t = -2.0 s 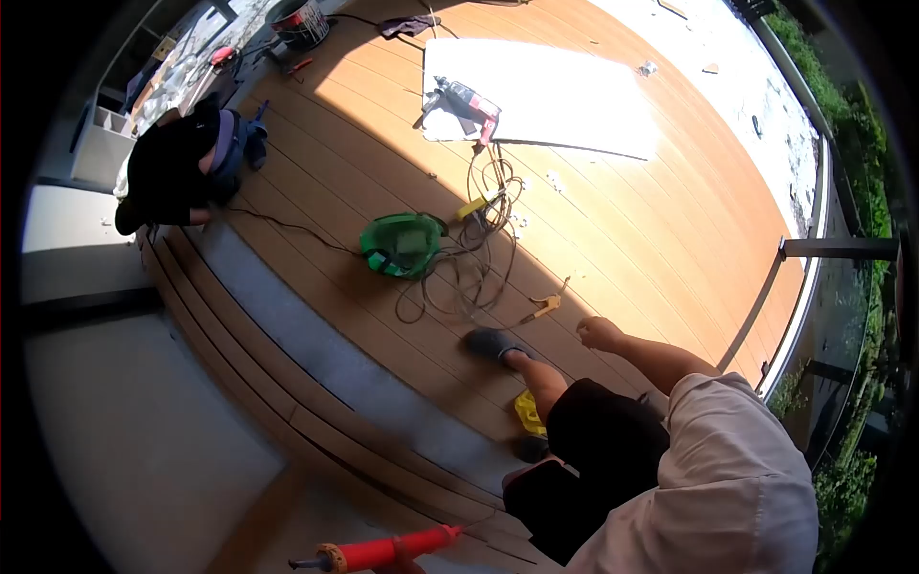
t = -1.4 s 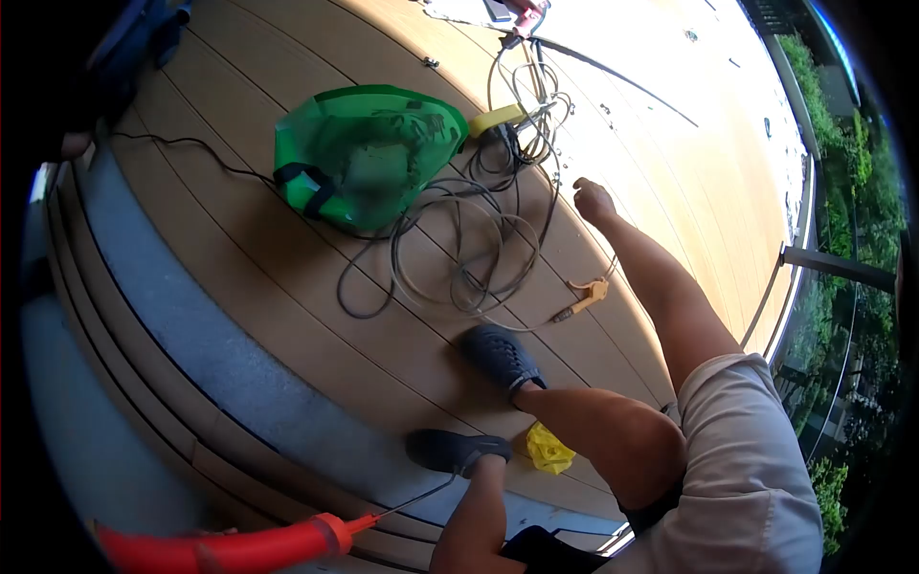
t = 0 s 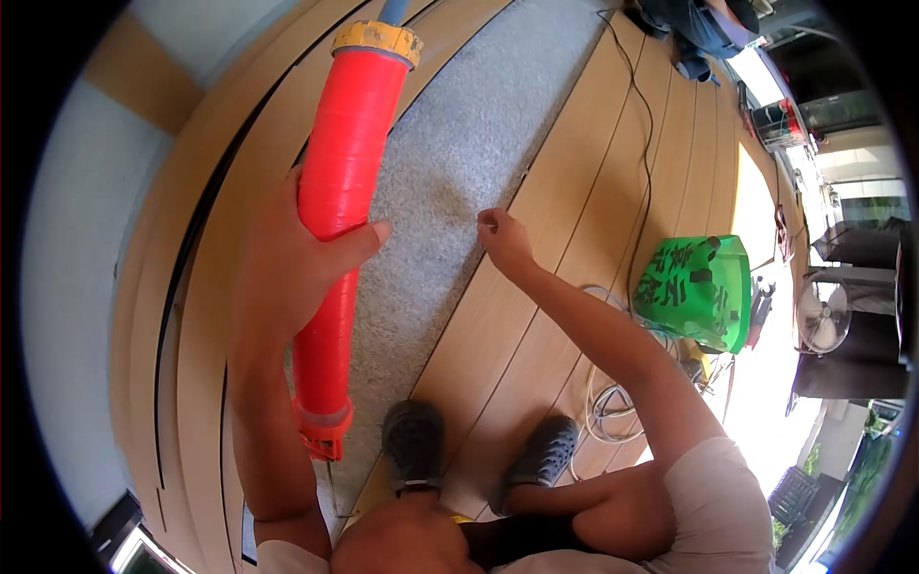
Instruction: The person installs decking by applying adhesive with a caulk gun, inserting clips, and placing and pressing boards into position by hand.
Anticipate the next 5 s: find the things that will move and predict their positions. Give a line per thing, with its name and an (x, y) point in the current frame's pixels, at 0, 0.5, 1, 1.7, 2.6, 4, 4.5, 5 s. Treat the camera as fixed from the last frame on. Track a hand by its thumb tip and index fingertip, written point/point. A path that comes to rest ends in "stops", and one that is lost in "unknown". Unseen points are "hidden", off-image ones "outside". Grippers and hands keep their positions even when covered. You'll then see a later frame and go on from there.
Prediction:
red caulk gun: (329, 261) (447, 111) (609, 254) (628, 215) (589, 185) (607, 199) (585, 286) (580, 324)
small metal decking clip: (481, 220) (462, 218) (444, 216) stops
left hand: (381, 224)/(344, 190) outside (575, 184)/(568, 195) (563, 183)/(590, 193) (537, 167)/(568, 175) (545, 174)/(574, 185) (509, 257)/(545, 264) (522, 287)/(545, 290)
right hand: (482, 225)/(483, 220) (578, 367)/(573, 354) (660, 440)/(679, 365) (743, 298)/(735, 261) (684, 220)/(681, 235) (775, 235)/(701, 227) (800, 354)/(723, 327) (681, 438)/(699, 396)

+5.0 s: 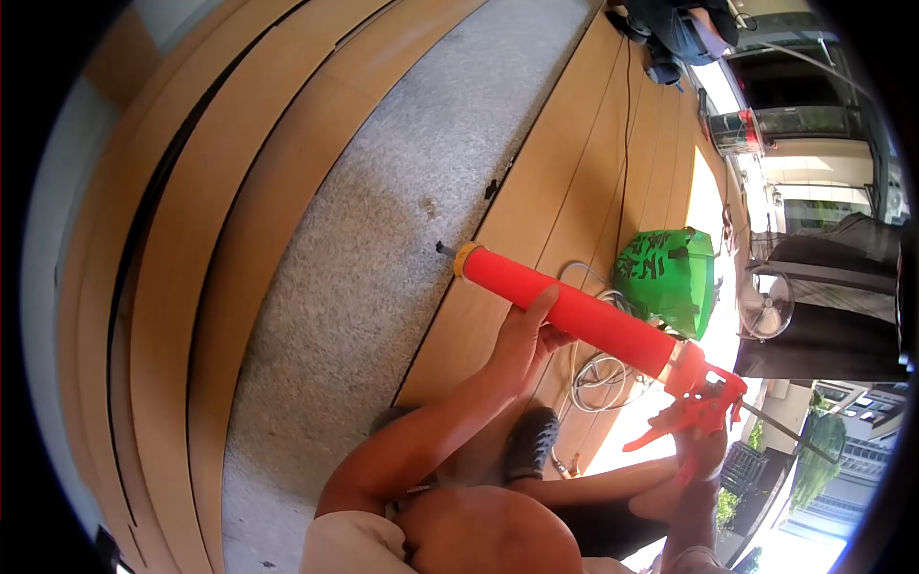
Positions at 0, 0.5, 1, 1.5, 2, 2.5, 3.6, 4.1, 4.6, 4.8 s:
red caulk gun: (599, 324) (592, 280) (569, 274) (600, 259) (594, 302) (501, 339) (711, 403) (668, 436) (653, 421) (649, 416)
left hand: (546, 290)/(561, 291) (550, 223)/(572, 237) (534, 222)/(557, 234) (546, 207)/(571, 227) (518, 290)/(538, 288) (432, 359)/(451, 339) (440, 356)/(440, 351) (372, 353)/(360, 346) unknown
right hand: (692, 419)/(697, 383) (645, 398)/(646, 371) (623, 403)/(622, 388) (758, 374)/(700, 325) (783, 327)/(728, 313) (625, 351)/(612, 331) (695, 406)/(703, 405) (661, 434)/(665, 439) unknown

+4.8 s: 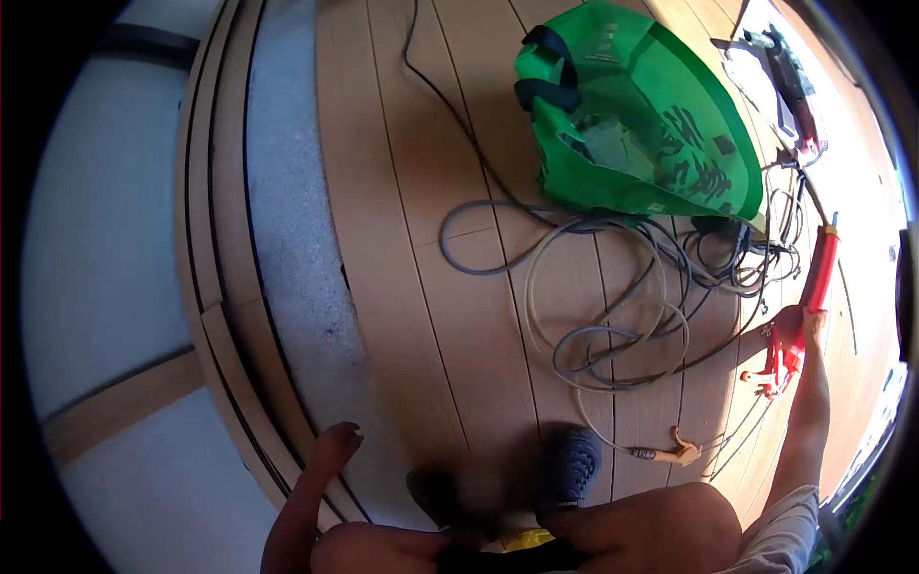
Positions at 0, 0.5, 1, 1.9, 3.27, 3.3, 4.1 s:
red caulk gun: (813, 298) (750, 339) stops
small metal decking clip: (330, 332) (330, 332) (331, 335) (331, 320) (335, 278) (334, 276) (343, 273)
left hand: (359, 437)/(353, 425) (325, 348)/(318, 339) (328, 343)/(318, 334) (326, 331)/(325, 333) (325, 283)/(319, 274) (325, 284)/(319, 273) (337, 283)/(332, 268)
right hand: (806, 305)/(820, 308) (750, 357)/(756, 338) (427, 363)/(412, 354) (396, 297)/(386, 288) stops

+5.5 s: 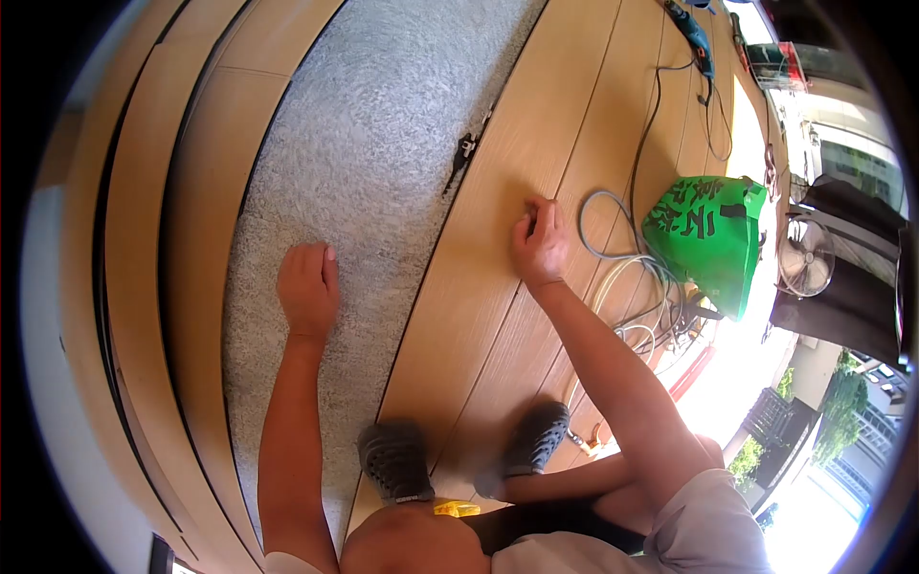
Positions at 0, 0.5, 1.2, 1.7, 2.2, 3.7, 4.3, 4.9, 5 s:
right hand: (529, 218)/(530, 203) (470, 154)/(482, 137) (468, 152)/(478, 135) (487, 139)/(481, 128) (484, 147)/(471, 137) (500, 145)/(470, 140) (494, 154)/(464, 149) (498, 258)/(486, 231) (491, 261)/(487, 232)

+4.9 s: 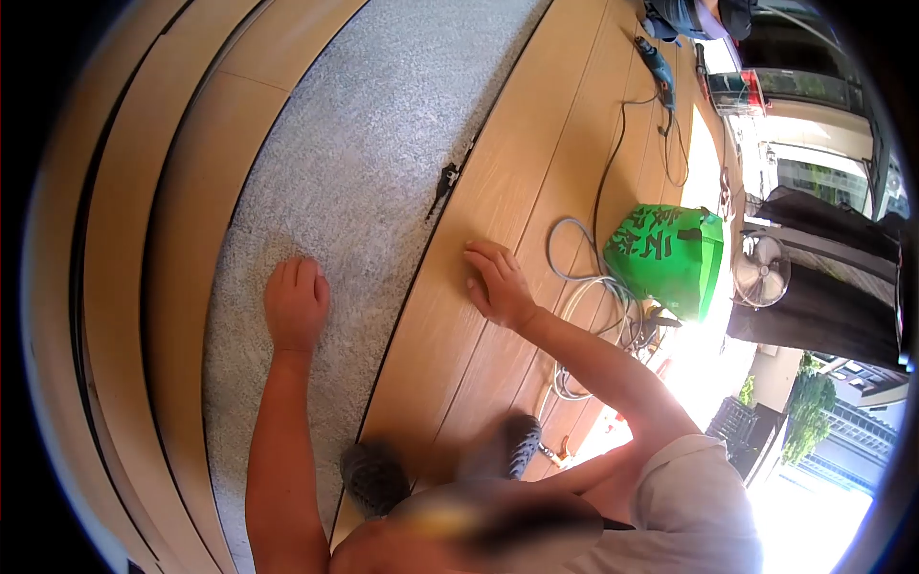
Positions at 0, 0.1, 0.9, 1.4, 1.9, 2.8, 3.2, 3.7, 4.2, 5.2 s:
right hand: (477, 280)/(469, 255) (471, 283)/(469, 256) (477, 282)/(480, 254) (479, 282)/(480, 255) (481, 280)/(482, 253) (480, 280)/(482, 253) (479, 284)/(481, 256) (481, 284)/(482, 258) (482, 284)/(489, 255) outside

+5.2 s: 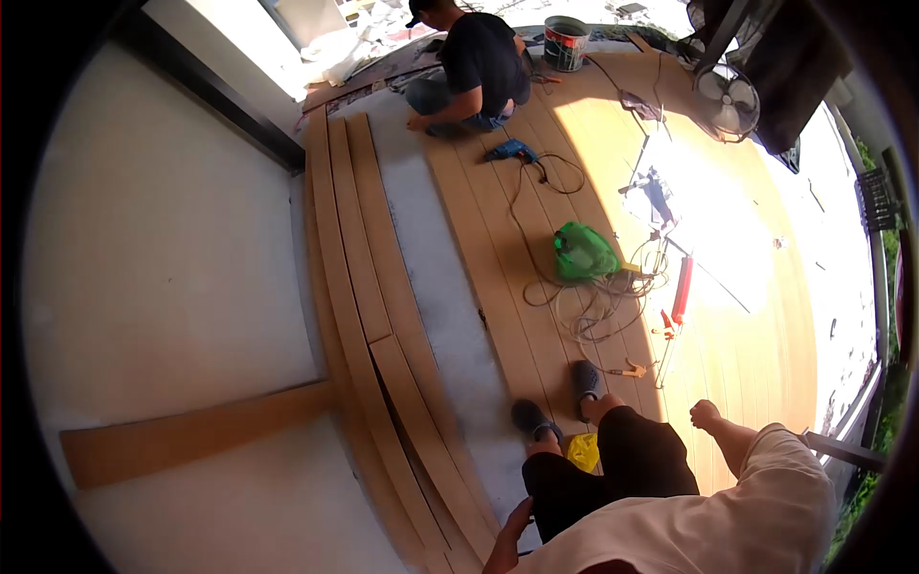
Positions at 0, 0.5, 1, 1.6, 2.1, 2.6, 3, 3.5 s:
left hand: (529, 495)/(533, 495) (536, 544)/(532, 535) (629, 562)/(635, 547) (672, 553)/(668, 550) outside/(653, 571) outside outside outside
right hand: (688, 414)/(686, 419) (663, 389)/(662, 391) (691, 353)/(692, 354) (615, 348)/(618, 347) (656, 403)/(654, 399) (653, 546)/(653, 538) outside/(643, 570) (674, 518)/(675, 514)

